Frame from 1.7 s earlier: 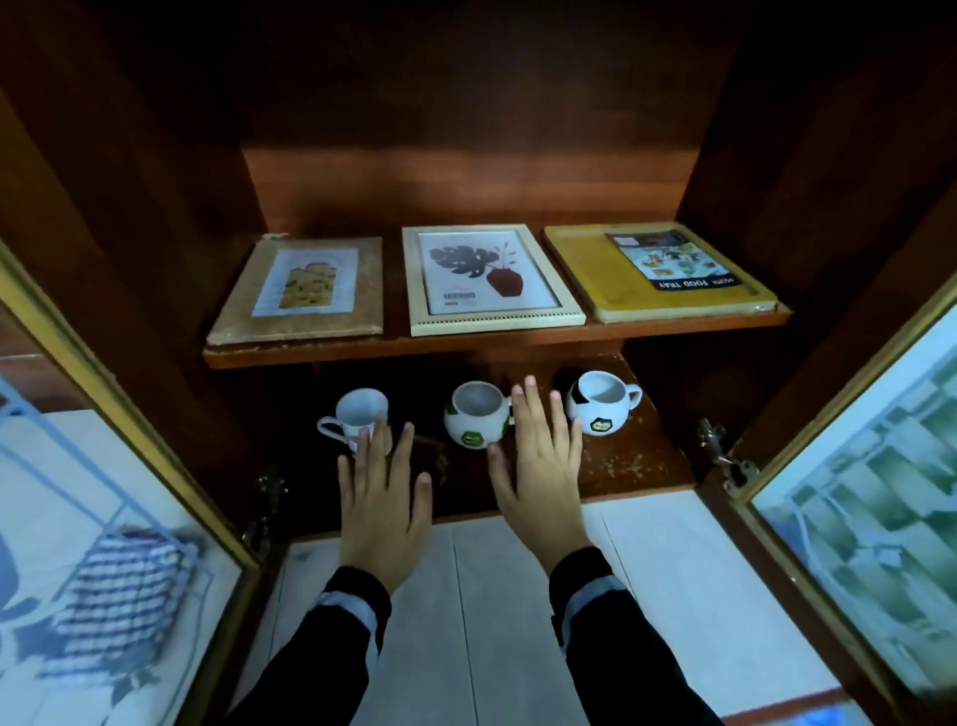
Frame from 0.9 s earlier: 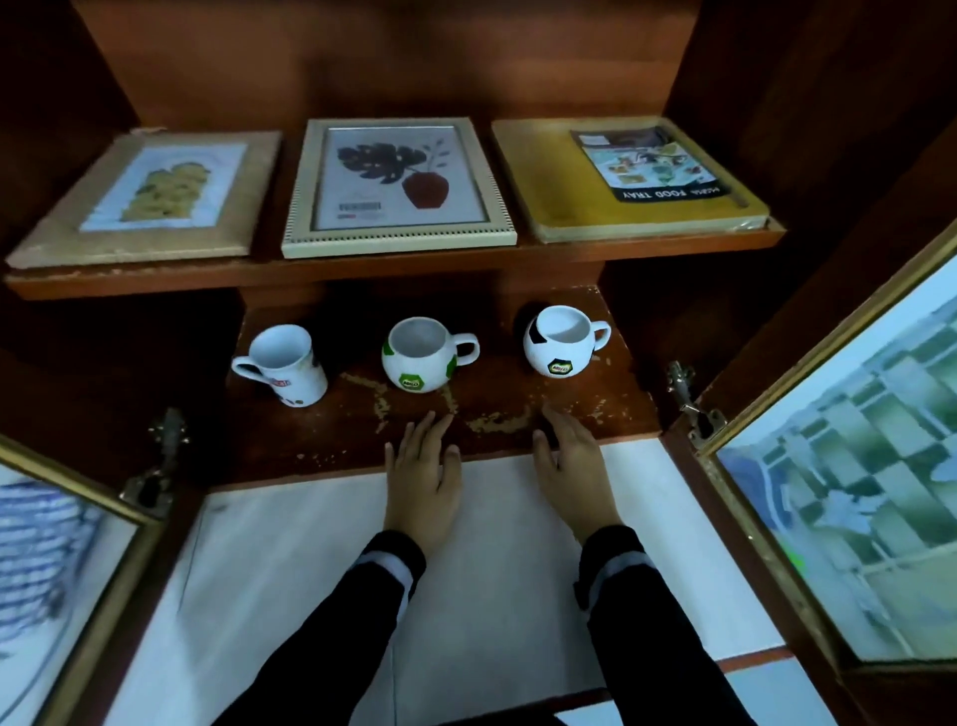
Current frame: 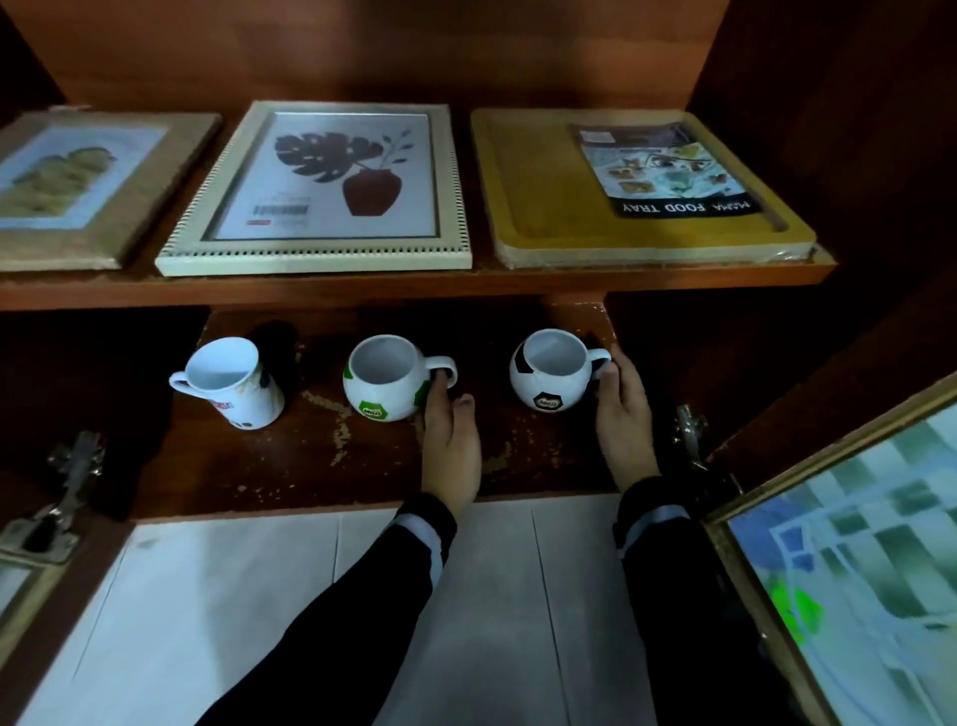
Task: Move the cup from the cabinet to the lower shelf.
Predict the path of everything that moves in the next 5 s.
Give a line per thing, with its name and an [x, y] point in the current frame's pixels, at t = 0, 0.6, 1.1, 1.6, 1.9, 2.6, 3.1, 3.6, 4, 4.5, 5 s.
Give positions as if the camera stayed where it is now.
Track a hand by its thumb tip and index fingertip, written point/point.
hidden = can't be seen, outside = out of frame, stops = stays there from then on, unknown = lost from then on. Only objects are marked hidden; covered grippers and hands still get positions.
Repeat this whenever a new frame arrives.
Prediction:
white and green soccer ball mug: [386, 377] [393, 374] [393, 384] [383, 390] [381, 398] [243, 527] outside outside hidden hidden outside
white and black soccer ball mug: [550, 370] [550, 368] [564, 373] [563, 373] [563, 374] [425, 453] [289, 683] outside outside outside outside
left hand: [469, 386]/[440, 365] [452, 388]/[463, 370] [407, 422]/[429, 433] [371, 411]/[380, 450] [356, 406]/[376, 454] [193, 577]/[215, 634] outside outside unknown
right hand: [607, 364]/[610, 347] [600, 376]/[601, 375] [557, 403]/[545, 425] [553, 395]/[528, 416] [563, 394]/[543, 400] [444, 480]/[443, 523] outside outside outside outside outside

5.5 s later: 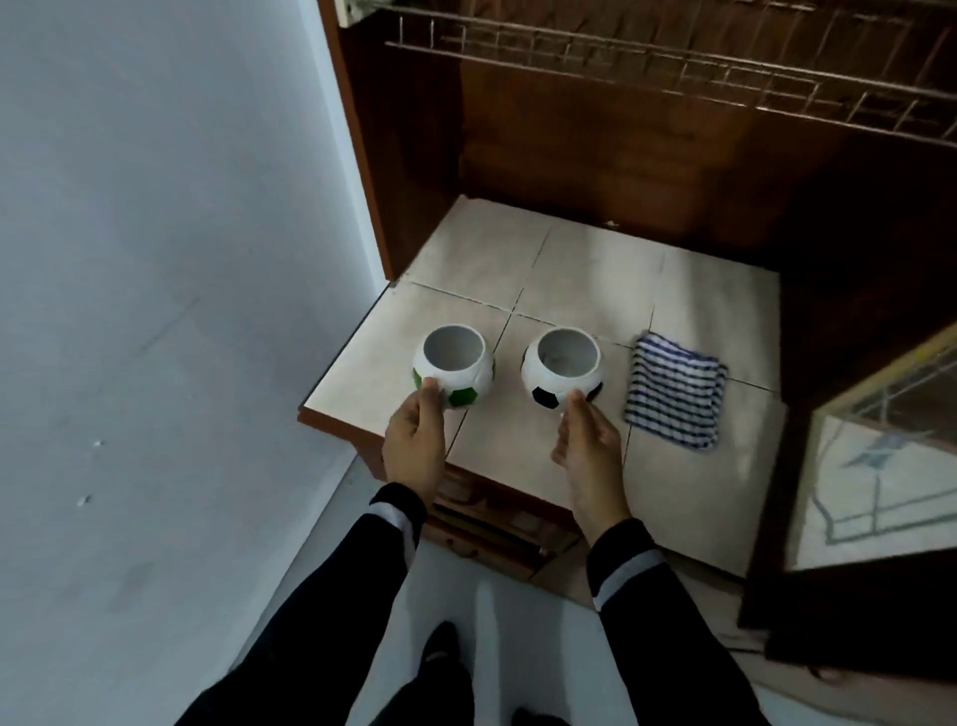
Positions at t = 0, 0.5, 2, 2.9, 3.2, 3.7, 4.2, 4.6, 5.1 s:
white and green soccer ball mug: [453, 365] [480, 313] stops
white and black soccer ball mug: [562, 368] [580, 339] stops
left hand: [427, 378]/[445, 418] [458, 321]/[474, 355] [463, 335]/[471, 344] [493, 458]/[494, 427] [548, 584]/[557, 550] outside outside outside outside/[929, 440]
right hand: [574, 392]/[574, 427] [579, 358]/[575, 386] [574, 361]/[571, 376] [574, 493]/[592, 470] [635, 643]/[648, 609] outside outside outside outside

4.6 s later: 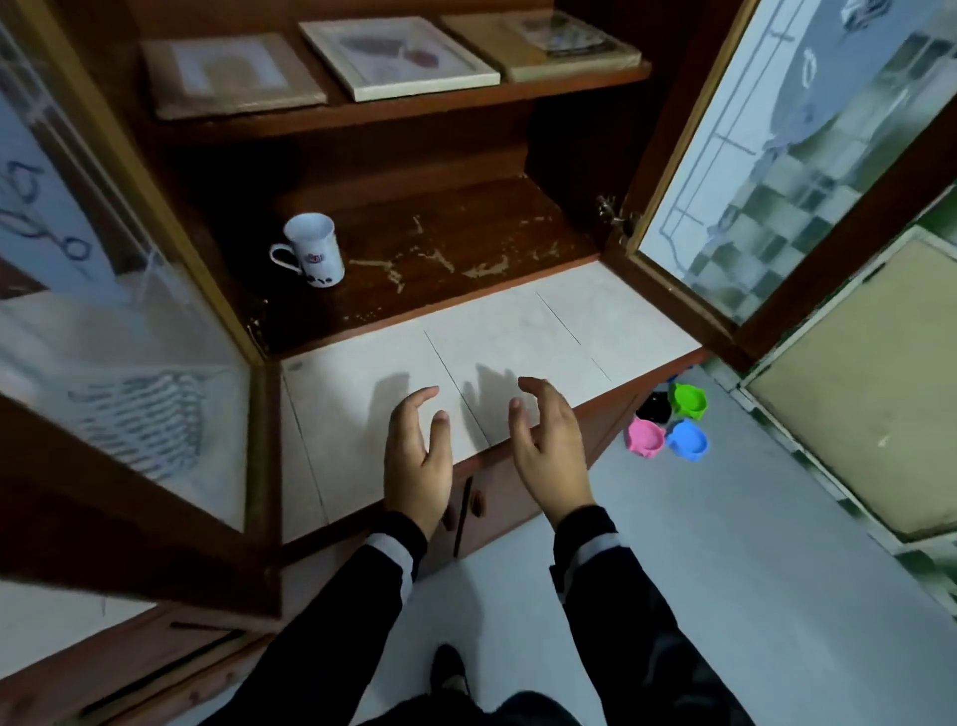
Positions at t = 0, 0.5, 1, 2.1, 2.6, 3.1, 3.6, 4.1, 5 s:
tall white patterned mug: [316, 250] [316, 250] [316, 250] [322, 241] [329, 239] [331, 235] [349, 252] [400, 315] [446, 485]
left hand: [440, 412]/[440, 390] [353, 348]/[334, 333] [324, 313]/[299, 298] [306, 273]/[297, 265] [347, 287]/[339, 273] [342, 301]/[333, 270] [337, 320]/[328, 299] [369, 387]/[359, 379] [420, 603]/[401, 584]
right hand: [516, 399]/[517, 391] [432, 326]/[430, 314] [363, 276]/[365, 260] [344, 262]/[346, 255] [343, 240]/[344, 264] [336, 246]/[336, 262] [368, 257]/[369, 264] [422, 315]/[432, 330] [470, 467]/[488, 493]

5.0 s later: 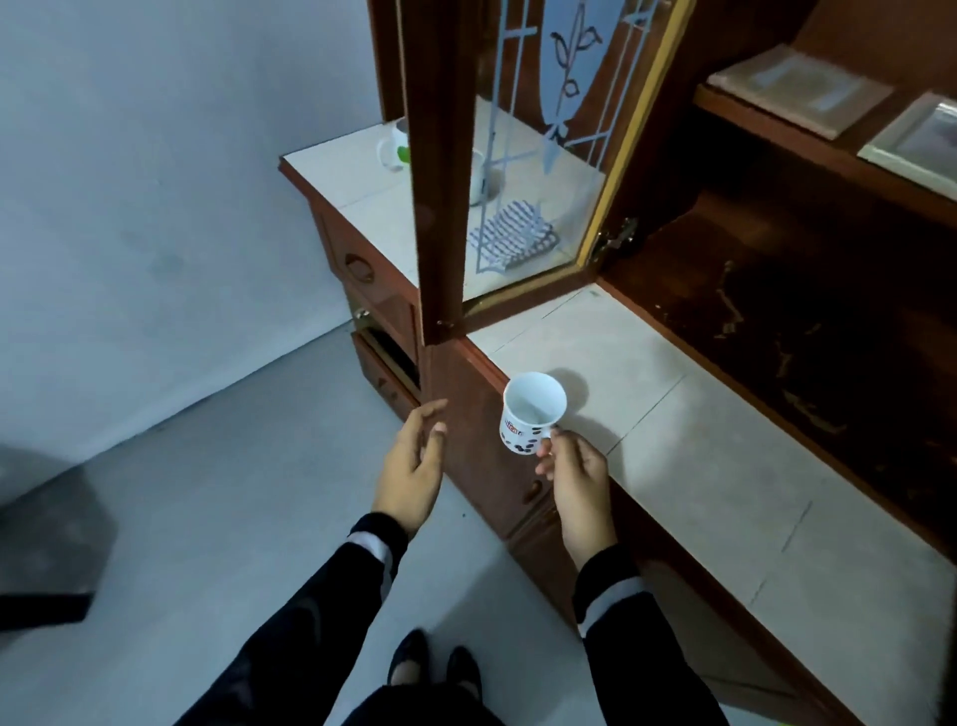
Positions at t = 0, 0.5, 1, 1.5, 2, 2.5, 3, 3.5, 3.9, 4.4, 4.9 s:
tall white patterned mug: [531, 413] [375, 396] [289, 303] [330, 213] [369, 186] [397, 182] stops
left hand: [441, 424]/[450, 406] [303, 416]/[311, 396] [205, 328]/[213, 309] [263, 214]/[273, 204] [326, 169]/[341, 168] [354, 164]/[374, 164] [364, 169]/[384, 159] [360, 179]/[382, 157] [354, 190]/[376, 183] [367, 200]/[381, 185] [375, 200]/[382, 183]
right hand: [553, 428]/[538, 451] [401, 410]/[386, 426] [305, 316]/[284, 323] [339, 223]/[315, 228] [372, 193]/[345, 194] [386, 187]/[365, 190] [388, 184]/[369, 184] [382, 168]/[372, 185] [392, 212]/[393, 218] [436, 213]/[461, 226] [467, 224]/[515, 228]

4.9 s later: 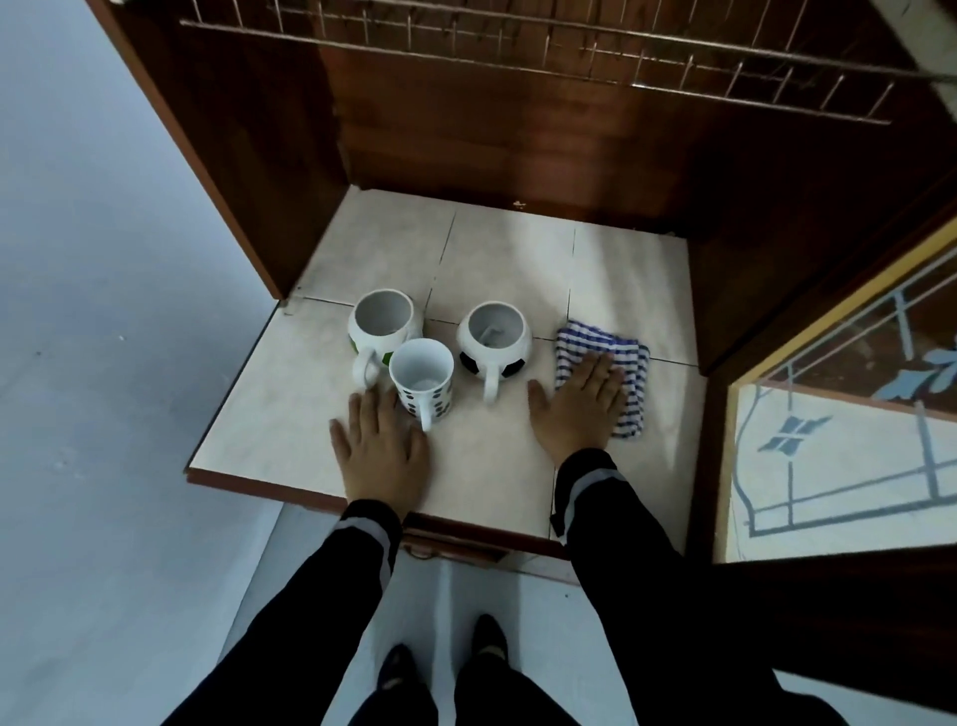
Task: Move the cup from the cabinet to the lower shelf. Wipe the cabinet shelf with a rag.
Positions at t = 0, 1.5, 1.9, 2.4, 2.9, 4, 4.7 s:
blue and white checkered rag: [603, 377] [555, 498] [582, 564] outside outside outside outside
left hand: [414, 431]/[383, 389] [425, 519]/[425, 464] [456, 587]/[458, 514] outside/[659, 720] outside outside outside
right hand: [537, 382]/[600, 355] [521, 517]/[533, 484] [551, 585]/[567, 547] outside outside outside outside

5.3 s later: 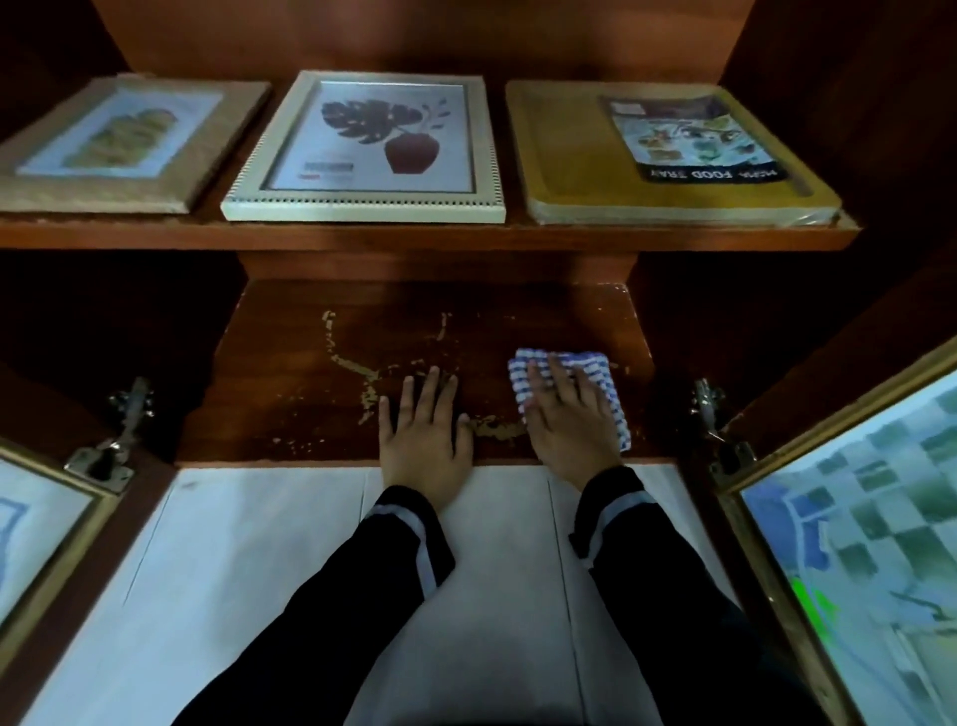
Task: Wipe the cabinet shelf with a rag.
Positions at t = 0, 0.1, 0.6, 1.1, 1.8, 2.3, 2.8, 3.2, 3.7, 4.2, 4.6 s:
blue and white checkered rag: [568, 395] [566, 386] [564, 385] [563, 396] [597, 377] [611, 381] [614, 376] [617, 398] [617, 400] [612, 394] [604, 352]
left hand: [462, 414]/[448, 371] [462, 414]/[449, 372] [461, 416]/[449, 373] [462, 417]/[448, 376] [460, 417]/[448, 377] [473, 405]/[465, 365] [474, 399]/[467, 358] [472, 397]/[467, 356] [473, 402]/[466, 359] [475, 397]/[469, 353] [472, 389]/[469, 348]
right hand: [524, 398]/[532, 370] [524, 386]/[534, 351] [529, 388]/[539, 347] [530, 401]/[530, 364] [565, 377]/[573, 339] [578, 379]/[584, 343] [582, 378]/[592, 343] [586, 397]/[596, 360] [583, 398]/[595, 362] [577, 389]/[592, 352] [572, 350]/[585, 319]

